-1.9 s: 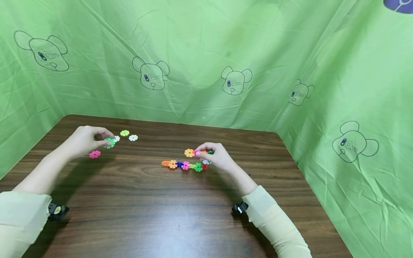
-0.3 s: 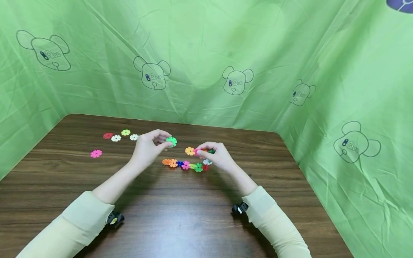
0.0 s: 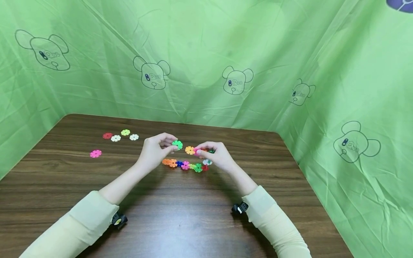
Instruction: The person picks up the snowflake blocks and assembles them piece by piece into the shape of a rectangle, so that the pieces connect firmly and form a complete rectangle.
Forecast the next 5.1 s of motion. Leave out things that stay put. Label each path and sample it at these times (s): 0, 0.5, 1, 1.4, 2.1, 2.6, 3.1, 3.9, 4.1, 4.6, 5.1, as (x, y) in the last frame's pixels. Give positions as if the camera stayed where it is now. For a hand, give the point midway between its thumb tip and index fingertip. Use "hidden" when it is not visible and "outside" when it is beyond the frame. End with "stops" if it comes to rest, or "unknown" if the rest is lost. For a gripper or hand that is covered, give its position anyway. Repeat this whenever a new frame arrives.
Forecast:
green snowflake block: (177, 145) (181, 149) (181, 150) (182, 150) (183, 150) (184, 151) stops
left hand: (175, 145) (179, 149) (178, 149) (180, 150) (182, 150) (182, 150) (183, 151) (168, 155) (158, 156) (128, 152) (106, 153)

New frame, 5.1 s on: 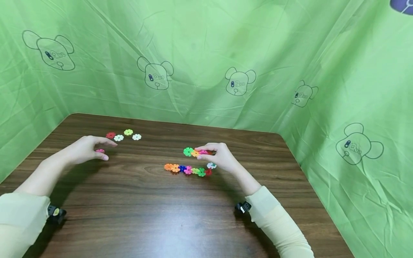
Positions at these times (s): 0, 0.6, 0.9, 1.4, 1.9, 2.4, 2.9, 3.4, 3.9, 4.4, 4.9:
pink snowflake block: (100, 152) (100, 152) (100, 153) (103, 151) (117, 145) (136, 141) (154, 143) (170, 145) (178, 149) stops
left hand: (109, 152) (99, 152) (99, 152) (103, 153) (117, 146) (135, 143) (153, 141) (168, 143) (176, 147) stops

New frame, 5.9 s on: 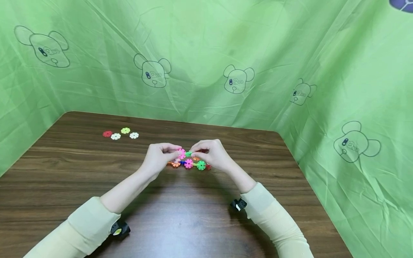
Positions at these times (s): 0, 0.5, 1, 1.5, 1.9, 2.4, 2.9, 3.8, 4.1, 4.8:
left hand: (179, 152) (179, 150) (181, 150) (176, 146) (160, 137) (140, 133) (133, 136) (131, 140) (131, 141) (138, 134)

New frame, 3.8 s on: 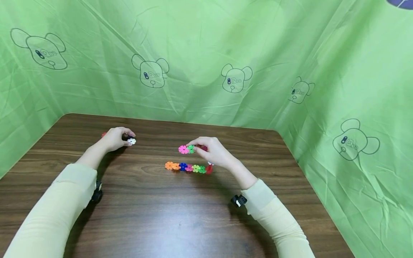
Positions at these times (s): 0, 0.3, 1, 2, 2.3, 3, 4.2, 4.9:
green snowflake block: (191, 149) (191, 150) (192, 148) (192, 148) (191, 147) (191, 148) (195, 147) (202, 149)
pink snowflake block: (183, 150) (183, 150) (184, 149) (183, 149) (182, 148) (183, 149) (188, 145) (198, 143)
white snowflake block: (132, 141) (131, 142) (138, 137) (160, 138) (167, 142) (175, 146) (181, 142) (194, 137)
left hand: (130, 141) (130, 142) (136, 135) (160, 135) (167, 141) (174, 145) (175, 143) (135, 135)
right hand: (189, 148) (189, 148) (187, 150) (185, 149) (183, 149) (183, 151) (188, 144) (198, 141)

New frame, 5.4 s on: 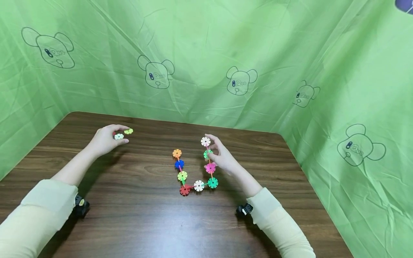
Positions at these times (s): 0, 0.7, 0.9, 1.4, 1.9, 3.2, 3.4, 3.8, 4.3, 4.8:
multicolored snowflake block assembly: (196, 170) (189, 173) stops
green snowflake block: (208, 155) (204, 161) (203, 161) (202, 161) stops
white snowflake block: (119, 136) (119, 137) (119, 137) (117, 140) (120, 138) (160, 139) (167, 138) (181, 141) (189, 143) (193, 143)
left hand: (126, 135) (119, 138) (118, 138) (117, 140) (117, 137) (158, 137) (165, 137) (178, 139) (188, 141) (192, 142)

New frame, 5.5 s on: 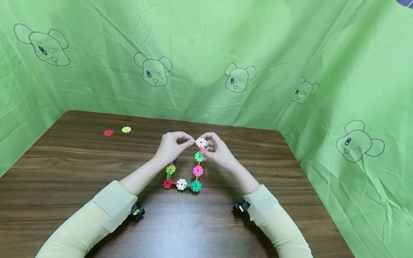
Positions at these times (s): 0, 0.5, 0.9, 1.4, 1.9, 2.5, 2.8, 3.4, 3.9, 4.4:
yellow-green snowflake block: (127, 129) (127, 129) (127, 129) (127, 129) (127, 129) (127, 129) (127, 129) (127, 129) (129, 131) (130, 136)
left hand: (192, 141) (192, 143) (193, 144) (194, 145) (192, 146) (171, 135) (153, 128) (129, 129) (126, 132) (128, 136)

